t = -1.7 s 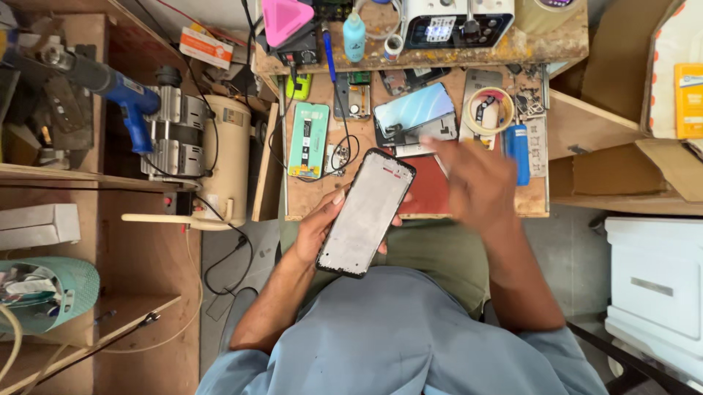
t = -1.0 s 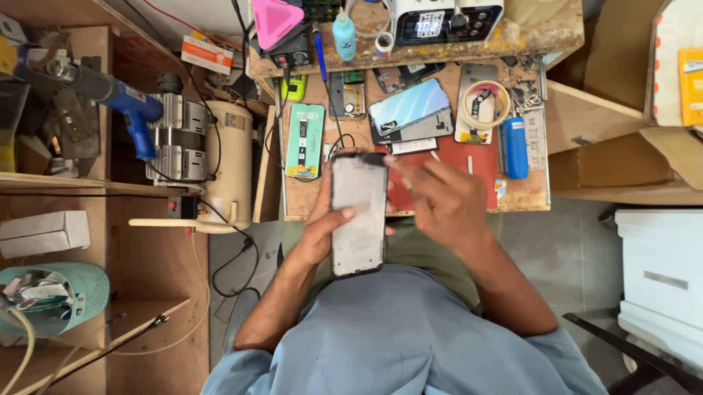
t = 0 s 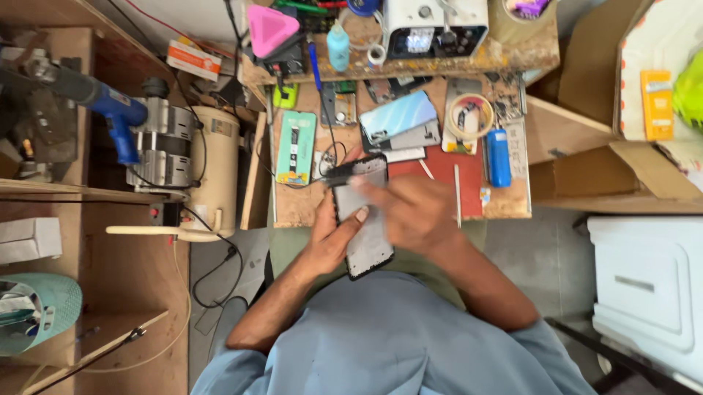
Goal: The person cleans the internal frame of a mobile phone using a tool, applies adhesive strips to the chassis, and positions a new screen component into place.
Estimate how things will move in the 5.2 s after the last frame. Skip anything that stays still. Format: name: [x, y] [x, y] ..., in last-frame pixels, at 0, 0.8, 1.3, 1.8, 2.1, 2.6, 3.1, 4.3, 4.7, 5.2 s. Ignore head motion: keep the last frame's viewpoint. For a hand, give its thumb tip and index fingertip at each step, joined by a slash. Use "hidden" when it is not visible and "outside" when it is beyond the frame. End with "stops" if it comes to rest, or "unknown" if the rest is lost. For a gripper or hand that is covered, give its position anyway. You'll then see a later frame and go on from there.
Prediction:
phone frame with silver plate and black rim: [364, 217] [354, 190] [373, 213] [372, 204] [372, 201] [376, 196] [369, 223] outside [25, 326] [376, 241]
black cleaning brush: [373, 179] [429, 172] [411, 158] [403, 181] [404, 178] [391, 196] [420, 161] [442, 190] [435, 208] [418, 208]
left hand: [360, 210]/[349, 159] [349, 206]/[322, 145] [348, 181]/[397, 154] [356, 179]/[388, 153] [357, 182]/[390, 152] [355, 176]/[381, 144] [346, 204]/[379, 181] [25, 239]/outside [70, 264]/outside [369, 227]/[366, 176]
right hand: [394, 196]/[359, 179] [406, 206]/[411, 198] [419, 171]/[426, 146] [382, 201]/[376, 200] [384, 201]/[379, 200] [382, 212]/[375, 207] [394, 191]/[385, 175] [429, 189]/[438, 176] [425, 209]/[428, 195] [416, 200]/[419, 174]

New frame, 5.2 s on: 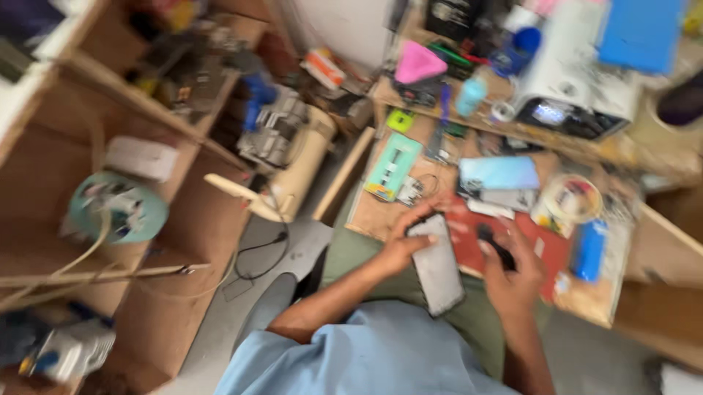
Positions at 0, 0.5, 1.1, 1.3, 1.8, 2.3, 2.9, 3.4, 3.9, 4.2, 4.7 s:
phone frame with silver plate and black rim: [435, 263] [429, 293] [436, 292] [441, 299] [430, 291] [434, 296] [436, 278] [433, 275] stops
black cleaning brush: [497, 248] [528, 255] [557, 260] [528, 261] [538, 259] [519, 252] [512, 239] stops
left hand: [434, 247]/[451, 201] [431, 283]/[448, 262] [445, 286]/[463, 272] [450, 283]/[468, 266] [435, 284]/[453, 266] [438, 282]/[454, 267] [440, 275]/[463, 229] [439, 270]/[457, 225] [437, 264]/[451, 221] stops
right hand: [488, 243]/[501, 220] [478, 256]/[466, 238] [494, 259]/[490, 239] [464, 263]/[460, 252] [475, 262]/[468, 243] [458, 260]/[450, 246] [476, 235]/[471, 224] [679, 121]/outside [675, 97]/outside [675, 97]/outside [675, 94]/outside

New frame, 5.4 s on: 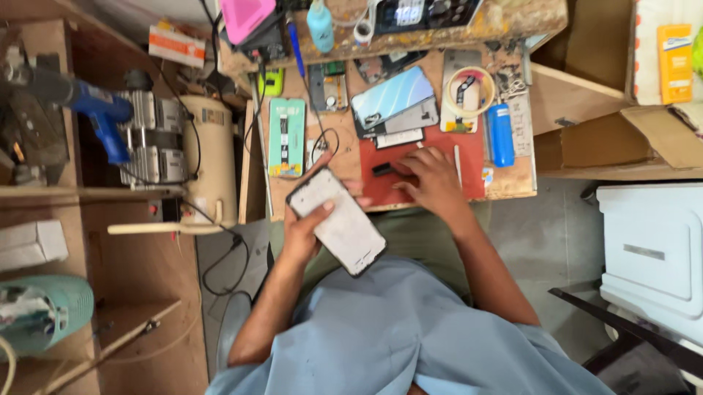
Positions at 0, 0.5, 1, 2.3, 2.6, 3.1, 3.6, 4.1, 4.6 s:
phone frame with silver plate and black rim: [336, 221] [332, 224] [321, 224] [333, 218] [333, 244] [327, 257] [309, 203] [311, 192] [322, 220]
black cleaning brush: [409, 172] [378, 174] [365, 151] [361, 191] [443, 164] [449, 182] [464, 192] [397, 230] [480, 157]
left hand: [333, 205]/[329, 153] [337, 214]/[332, 149] [328, 216]/[314, 142] [336, 216]/[331, 148] [324, 241]/[344, 157] [315, 253]/[349, 166] [218, 159]/[325, 115] [236, 147]/[320, 116] [263, 200]/[299, 172]
right hand: [402, 182]/[406, 163] [377, 171]/[362, 158] [376, 152]/[348, 140] [359, 202]/[328, 181] [442, 167]/[444, 134] [444, 188]/[447, 158] [456, 195]/[460, 173] [376, 268]/[354, 267] [480, 174]/[478, 148]

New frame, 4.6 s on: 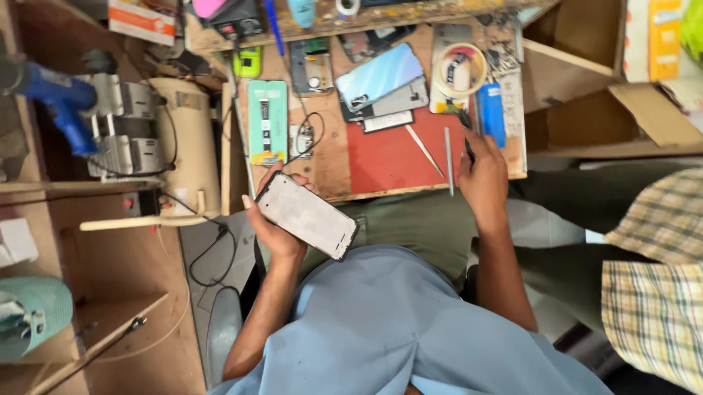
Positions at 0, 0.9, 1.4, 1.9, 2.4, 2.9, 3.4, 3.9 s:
phone frame with silver plate and black rim: [306, 215] [371, 202] [349, 197] [410, 318] [383, 193] [380, 172] [394, 170] [394, 184]
black cleaning brush: [467, 137] [450, 133] [450, 133] [450, 133] [450, 133] [450, 133] [450, 133] [455, 121]
pointed metal tweezers: [424, 150] [424, 150] [424, 150] [424, 150] [424, 150] [424, 150] [431, 137] hidden
flat metal pry tool: [449, 160] [449, 160] [449, 160] [449, 160] [449, 160] [449, 160] [453, 142] hidden
left hand: [240, 199]/[277, 165] [389, 192]/[359, 139] [405, 198]/[371, 124] [236, 186]/[215, 156] [316, 259]/[310, 228] [300, 225]/[295, 212] [372, 194]/[372, 146] [373, 203]/[373, 163]
right hand: [468, 156]/[465, 128] [387, 192]/[355, 180] [385, 191]/[359, 169] [458, 301]/[401, 312] [392, 195]/[383, 176] [403, 162]/[403, 144] [432, 159]/[438, 160] [445, 146]/[452, 149]

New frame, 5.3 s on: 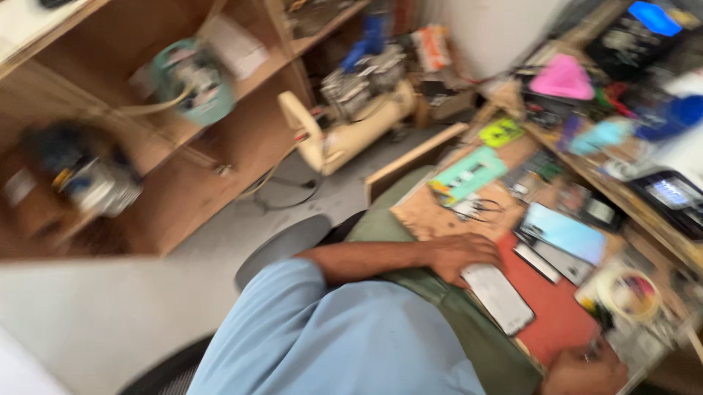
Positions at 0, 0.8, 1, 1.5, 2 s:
phone frame with silver plate and black rim: [498, 297] [537, 318] [540, 323] [549, 315] [544, 315]
black cleaning brush: hidden [637, 379] [628, 393] stops
left hand: [470, 292]/[508, 274] [501, 306]/[542, 288] [503, 310]/[547, 292] [502, 299]/[529, 285] [619, 149]/[667, 78]
right hand: [587, 374]/[592, 368] [628, 369]/[639, 363] [595, 350]/[615, 349] [527, 343]/[570, 323] [536, 342]/[573, 329]

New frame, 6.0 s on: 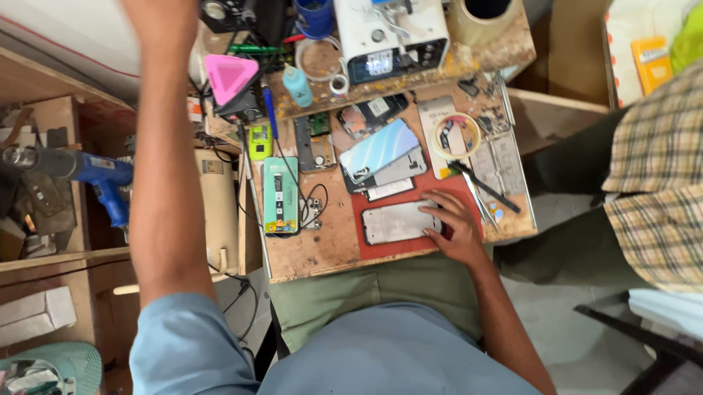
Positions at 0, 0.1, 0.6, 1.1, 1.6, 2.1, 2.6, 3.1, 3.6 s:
thin white adhesive tape roll: hidden hidden [395, 219] [392, 228] [391, 228] [395, 227] [394, 236] stops
right hand: [427, 231]/[423, 209] [430, 228]/[427, 205] [411, 222]/[413, 201] [403, 231]/[408, 221] [414, 229]/[415, 221] [413, 226]/[413, 219] [411, 231]/[414, 222] [407, 240]/[410, 229] [403, 243]/[405, 228]

